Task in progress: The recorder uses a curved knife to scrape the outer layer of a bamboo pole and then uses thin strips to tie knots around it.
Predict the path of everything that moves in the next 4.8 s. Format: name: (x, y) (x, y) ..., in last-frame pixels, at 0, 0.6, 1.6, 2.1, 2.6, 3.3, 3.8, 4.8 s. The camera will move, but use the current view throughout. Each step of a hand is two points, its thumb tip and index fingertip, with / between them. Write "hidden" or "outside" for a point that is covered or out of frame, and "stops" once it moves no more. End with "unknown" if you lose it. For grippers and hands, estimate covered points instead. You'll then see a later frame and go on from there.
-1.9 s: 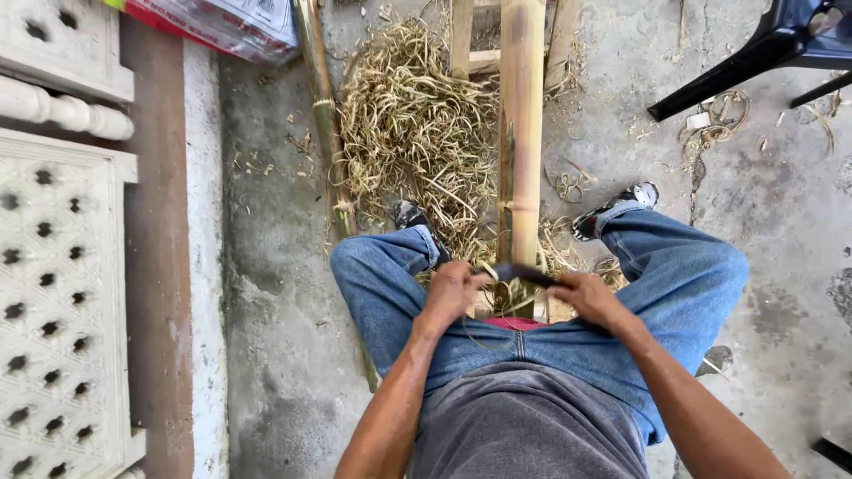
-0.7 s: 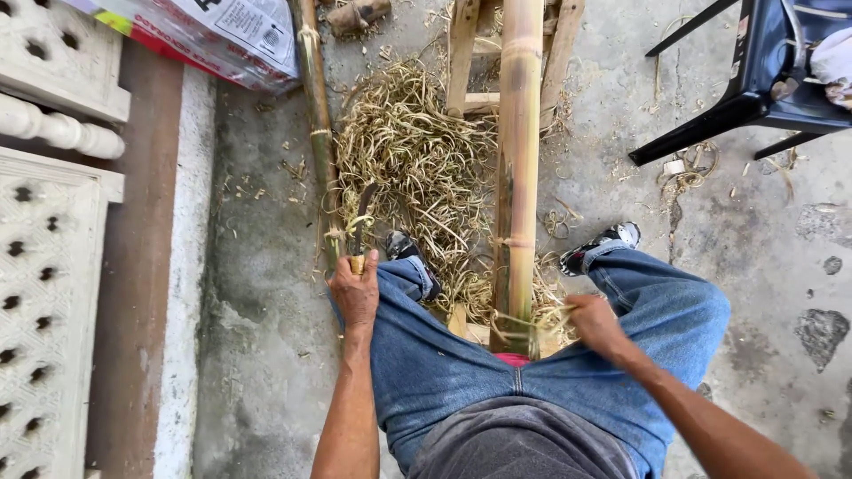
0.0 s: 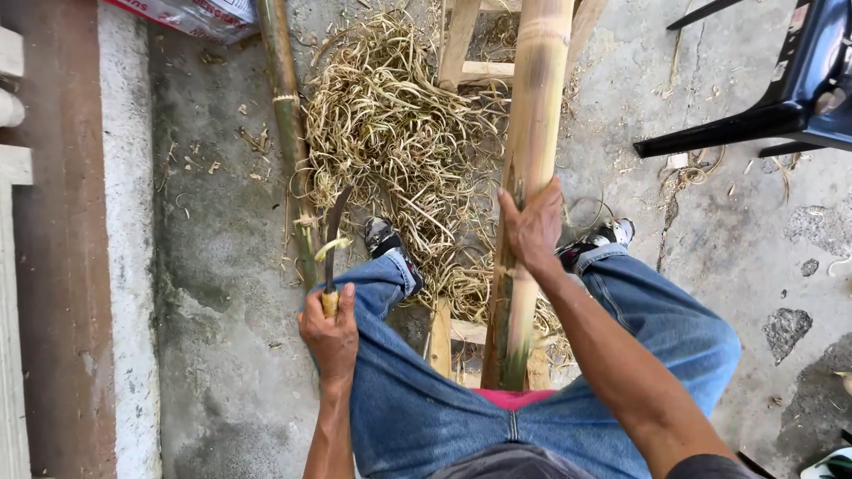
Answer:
curved knife with wooden handle: (330, 253) (323, 246) (546, 63) (553, 57) (550, 160) (552, 46) (545, 200) (535, 99)
thick scraped bamboo pole: (531, 173) (531, 171) (510, 187) stops
left hand: (351, 287)/(332, 294) (345, 287)/(327, 296) (506, 103)/(488, 125) (536, 70)/(508, 75) (534, 171)/(508, 180) (523, 61)/(498, 66) (532, 213)/(504, 219) (511, 113)/(488, 113)
right hand: (501, 193)/(556, 181) (558, 92)/(545, 102) (681, 54)/(704, 35) (573, 66)/(590, 69) (571, 166)/(587, 172) (575, 59)/(588, 44) (565, 210)/(575, 213) (565, 113)/(577, 115)

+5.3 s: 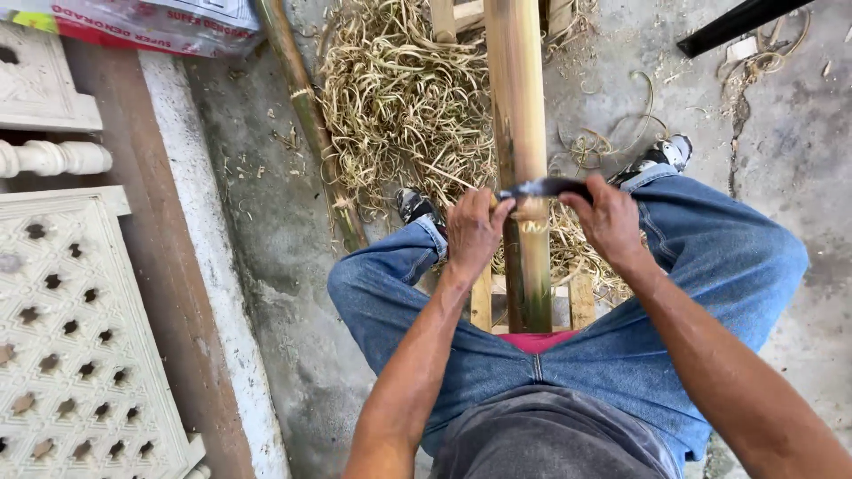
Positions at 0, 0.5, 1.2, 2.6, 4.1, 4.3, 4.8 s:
curved knife with wooden handle: (532, 189) (517, 226) (448, 244) (503, 138) (530, 267) (526, 289) (514, 78)
left hand: (513, 204)/(494, 212) (497, 239)/(482, 249) (441, 287)/(439, 300) (477, 155)/(458, 174) (516, 279)/(493, 289) (515, 299)/(491, 303) (496, 95)/(476, 109)
right hand: (562, 196)/(586, 198) (554, 229)/(573, 231) (585, 248)/(588, 248) (546, 128)/(565, 102) (554, 268)/(572, 272) (556, 298)/(566, 297) (539, 85)/(552, 83)

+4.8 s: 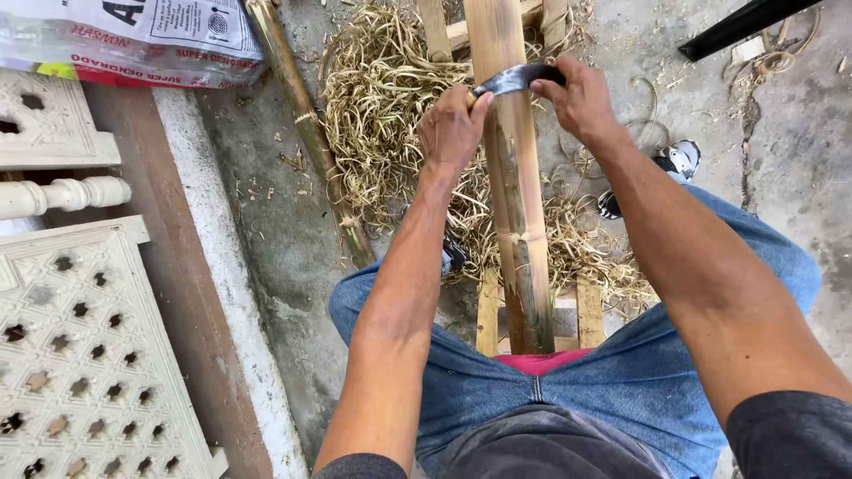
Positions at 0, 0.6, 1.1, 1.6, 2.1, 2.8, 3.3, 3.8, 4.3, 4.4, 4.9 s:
curved knife with wooden handle: (509, 80) (532, 227) (516, 189) (510, 99) (527, 215) (506, 159) (509, 123) (526, 275) (498, 156) (492, 99) (497, 115)
left hand: (490, 99)/(470, 113) (516, 241)/(495, 252) (495, 202)/(477, 214) (492, 115)/(472, 128) (508, 227)/(486, 232) (487, 171)/(471, 182) (490, 136)/(471, 144) (510, 284)/(493, 291) (479, 167)/(466, 178) (471, 114)/(459, 125) (479, 126)/(465, 136)
right hand: (535, 86)/(548, 83) (558, 227)/(570, 230) (545, 190)/(552, 193) (537, 104)/(548, 102) (547, 217)/(570, 216) (538, 157)/(541, 158) (533, 129)/(553, 130) (556, 281)/(569, 285) (526, 158)/(544, 157) (521, 97)/(539, 104) (523, 117)/(550, 122)

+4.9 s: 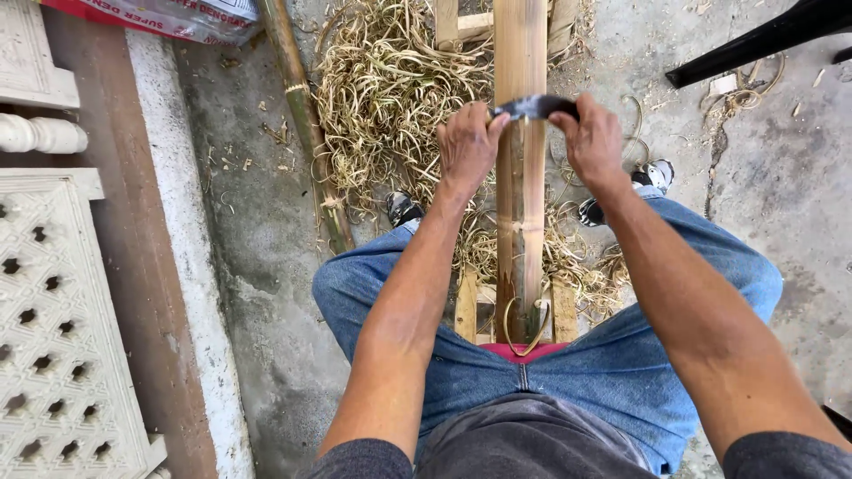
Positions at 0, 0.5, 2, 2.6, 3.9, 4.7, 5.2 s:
curved knife with wooden handle: (524, 108) (528, 227) (516, 193) (506, 283) (528, 194) (536, 222) (531, 310)
left hand: (506, 117)/(489, 126) (513, 238)/(492, 240) (498, 201)/(484, 205) (486, 289)/(474, 291) (513, 204)/(494, 205) (518, 233)/(500, 238) (516, 320)/(498, 312)
right hand: (551, 112)/(575, 120) (554, 234)/(579, 239) (539, 201)/(563, 205) (528, 295)/(545, 297) (553, 204)/(576, 204) (563, 229)/(578, 229) (555, 316)/(567, 311)

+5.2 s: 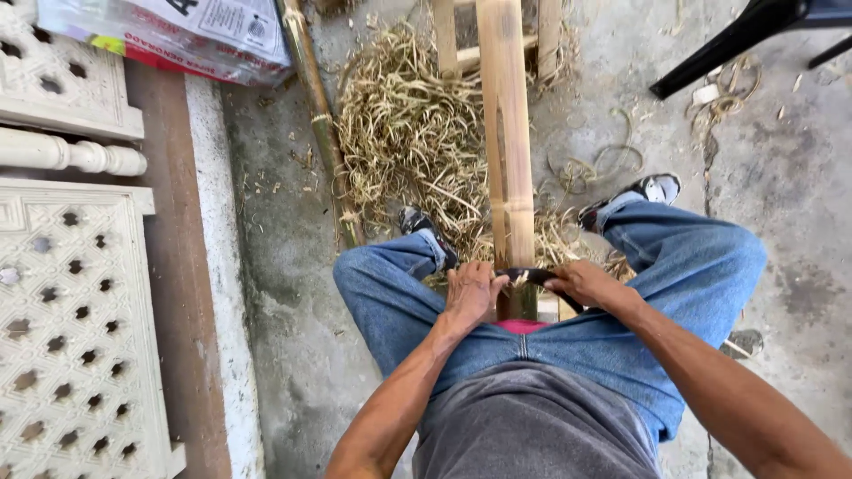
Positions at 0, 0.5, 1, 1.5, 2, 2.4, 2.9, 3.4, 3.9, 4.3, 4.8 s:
curved knife with wooden handle: (522, 275) (519, 259) (504, 237) (415, 204) (401, 206) (428, 169) (486, 52) (488, 33) (506, 140) (513, 229) (490, 116)
left hand: (506, 279)/(489, 275) (504, 266)/(490, 269) (488, 246)/(474, 247) (415, 241)/(424, 256) (405, 237)/(420, 248) (411, 202)/(416, 219) (468, 62)/(454, 72) (472, 41)/(457, 55) (490, 147)/(472, 143) (497, 235)/(482, 243) (473, 129)/(459, 140)
right hand: (545, 284)/(558, 281) (546, 264)/(556, 267) (527, 239)/(540, 239) (526, 225)/(550, 223) (463, 211)/(497, 198) (568, 157)/(584, 160) (507, 58)/(517, 56) (511, 39)/(521, 37) (525, 147)/(547, 147) (544, 231)/(553, 237) (510, 114)/(516, 118)

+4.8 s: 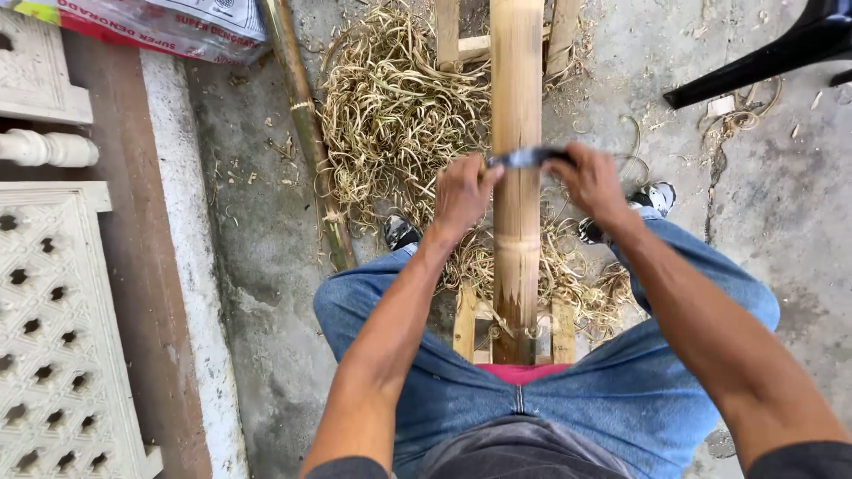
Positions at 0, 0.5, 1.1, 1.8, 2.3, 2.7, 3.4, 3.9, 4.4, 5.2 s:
curved knife with wooden handle: (522, 157) (519, 84) (527, 236) (509, 130) (512, 165) (511, 272) (512, 92) (522, 116) (532, 245) (520, 71)
left hand: (501, 169)/(482, 180) (500, 98)/(483, 106) (508, 245)/(492, 251) (491, 140)/(475, 144) (494, 178)/(479, 181) (496, 290)/(479, 291) (493, 103)/(476, 109) (505, 132)/(486, 135) (514, 258)/(496, 261) (501, 91)/(483, 97)
right hand: (548, 160)/(552, 160) (544, 88)/(562, 89) (549, 241)/(572, 243) (533, 133)/(545, 135) (535, 169)/(558, 171) (540, 288)/(556, 291) (539, 94)/(552, 94) (547, 125)/(560, 123) (553, 252)/(570, 251) (546, 77)/(561, 77)

